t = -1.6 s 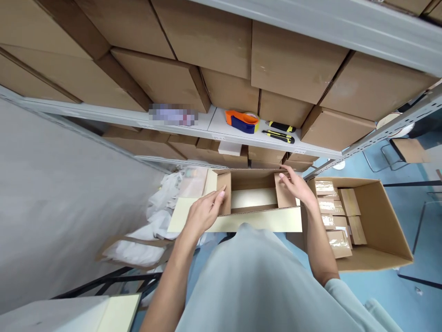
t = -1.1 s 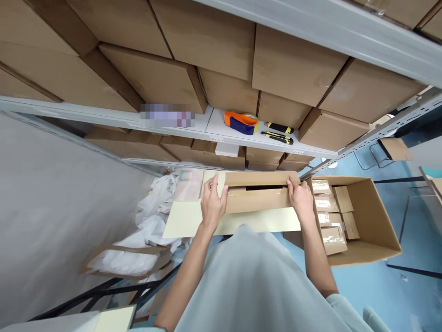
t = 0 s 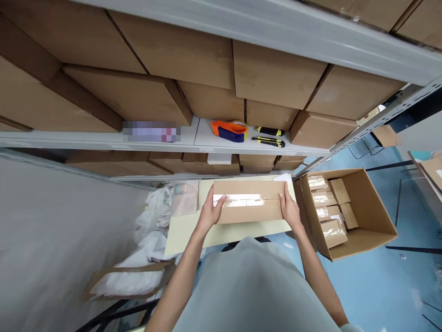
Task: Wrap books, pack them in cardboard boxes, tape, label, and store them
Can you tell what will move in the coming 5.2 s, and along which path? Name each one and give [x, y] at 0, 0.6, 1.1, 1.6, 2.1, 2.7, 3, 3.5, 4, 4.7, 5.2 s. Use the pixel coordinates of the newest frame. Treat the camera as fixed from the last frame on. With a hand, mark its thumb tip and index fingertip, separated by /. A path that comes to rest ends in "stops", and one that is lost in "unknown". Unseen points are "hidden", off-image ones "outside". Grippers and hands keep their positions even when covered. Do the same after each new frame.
orange and blue tape dispenser: [229, 131] [229, 131] [224, 130] [228, 134] [253, 167] [266, 204] [274, 208] [285, 214] [298, 213] [271, 191] [266, 199]
left hand: [224, 194]/[217, 182] [223, 183]/[221, 172] [228, 137]/[229, 142] [217, 158]/[222, 155] [234, 199]/[235, 193] [252, 232]/[254, 208] [280, 231]/[283, 222] [289, 224]/[290, 225] [216, 218]/[214, 221] [193, 205]/[201, 209] [187, 200]/[197, 208]
right hand: [281, 195]/[286, 183] [276, 184]/[276, 173] [221, 141]/[225, 132] [225, 146]/[224, 140] [239, 198]/[235, 177] [262, 238]/[256, 222] [281, 233]/[278, 229] [293, 229]/[295, 229] [303, 229]/[309, 225] [262, 201]/[277, 202] [254, 206]/[270, 212]

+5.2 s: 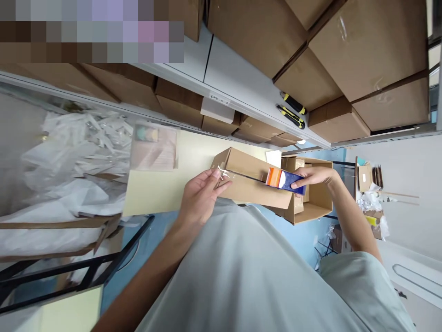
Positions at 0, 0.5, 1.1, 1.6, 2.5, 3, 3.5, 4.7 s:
orange and blue tape dispenser: [285, 181] [277, 187] [271, 188] [274, 191] [323, 203] [297, 197] [301, 186] [256, 95]
left hand: [222, 170]/[220, 178] [217, 167]/[213, 170] [218, 168]/[214, 165] [253, 203]/[252, 161] [258, 199]/[253, 158] [257, 195]/[253, 158] [260, 190]/[256, 159] [235, 161]/[224, 147]
right hand: [293, 190]/[297, 196] [283, 196]/[289, 202] [275, 196]/[282, 203] [277, 200]/[283, 207] [331, 211]/[328, 213] [300, 204]/[305, 209] [303, 193]/[304, 189] [294, 162]/[298, 147]

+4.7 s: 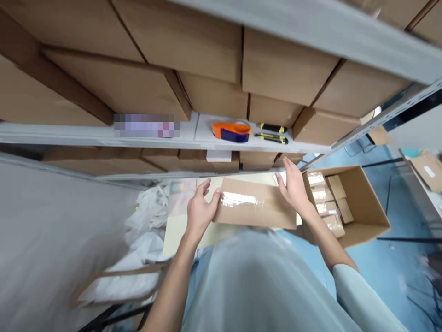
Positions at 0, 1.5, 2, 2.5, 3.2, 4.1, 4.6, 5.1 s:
long brown cardboard box: [254, 203] [240, 204] [241, 209] [241, 196] [241, 191] [241, 191] [242, 191] [243, 196]
left hand: [219, 189]/[213, 180] [207, 242]/[207, 233] [207, 196]/[211, 199] [200, 207]/[206, 210] [224, 205]/[224, 196] [227, 217]/[227, 203] [218, 229]/[229, 209] [229, 226]/[229, 209]
right hand: [275, 174]/[279, 159] [275, 229]/[269, 225] [273, 192]/[268, 199] [283, 199]/[275, 200] [266, 178]/[259, 173] [263, 176]/[258, 163] [266, 175]/[261, 162] [266, 174]/[261, 165]

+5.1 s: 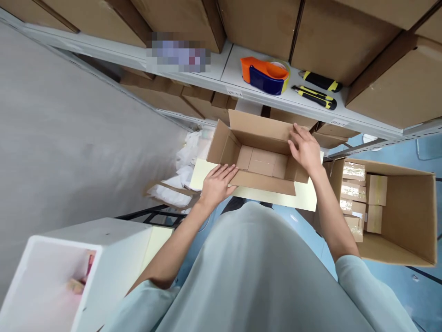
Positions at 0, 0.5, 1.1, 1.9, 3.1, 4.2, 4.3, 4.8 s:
books in translucent wrap: [205, 144] [205, 144] [207, 141] [120, 105] [260, 164] [256, 155] stops
left hand: [236, 183]/[241, 167] [179, 157]/[184, 152] [211, 154]/[208, 144] [159, 152]/[127, 110] [254, 157]/[255, 154] [235, 169]/[239, 160] [237, 165]/[239, 155] [248, 152]/[243, 134]
right hand: [291, 142]/[288, 130] [191, 179]/[184, 166] [211, 148]/[219, 150] [171, 154]/[167, 145] [262, 158]/[262, 155] [287, 173]/[281, 171] [287, 170]/[283, 172] [287, 156]/[305, 145]

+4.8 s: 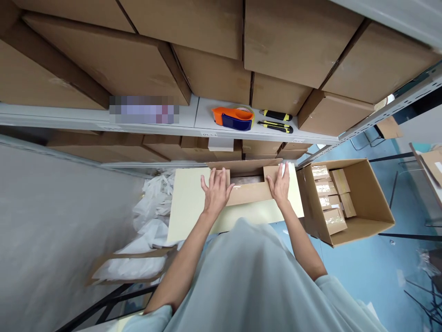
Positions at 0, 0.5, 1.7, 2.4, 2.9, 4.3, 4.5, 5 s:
orange and blue tape dispenser: [233, 118] [233, 118] [226, 118] [216, 153] [202, 177] [246, 167] [246, 172] [241, 180]
left hand: [234, 183]/[224, 168] [233, 182]/[225, 166] [218, 131]/[227, 128] [192, 180]/[196, 174] [136, 172]/[155, 160] [188, 183]/[197, 188] [186, 182]/[196, 187] [195, 185]/[203, 189]
right hand: [268, 175]/[280, 163] [268, 176]/[275, 163] [233, 125]/[235, 113] [194, 173]/[201, 159] [196, 199]/[201, 183] [242, 173]/[250, 173] [240, 176]/[247, 178] [234, 185]/[245, 183]

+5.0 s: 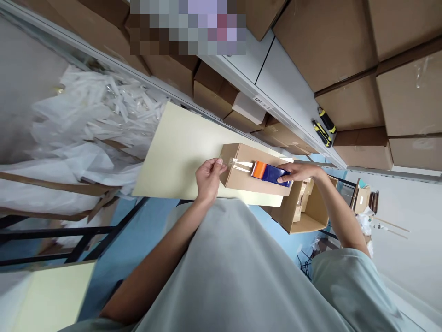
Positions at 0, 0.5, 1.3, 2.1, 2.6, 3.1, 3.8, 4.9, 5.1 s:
long brown cardboard box: [254, 170] [254, 170] [255, 171] [255, 169] [252, 168] [264, 173] [275, 188] [273, 175] [273, 179]
orange and blue tape dispenser: [271, 173] [271, 175] [290, 183] [299, 183] [303, 187] [303, 166] [306, 107] [301, 104] [301, 104]
left hand: [223, 158]/[221, 161] [230, 160]/[219, 153] [256, 194]/[246, 156] [264, 192]/[241, 154] [257, 191]/[235, 152] [262, 195]/[248, 158] [289, 159]/[306, 126] [249, 167]/[236, 161] [247, 169]/[237, 165]
right hand: [277, 184]/[276, 180] [276, 190]/[275, 183] [296, 189]/[301, 186] [303, 187]/[305, 187] [307, 195]/[306, 194] unknown

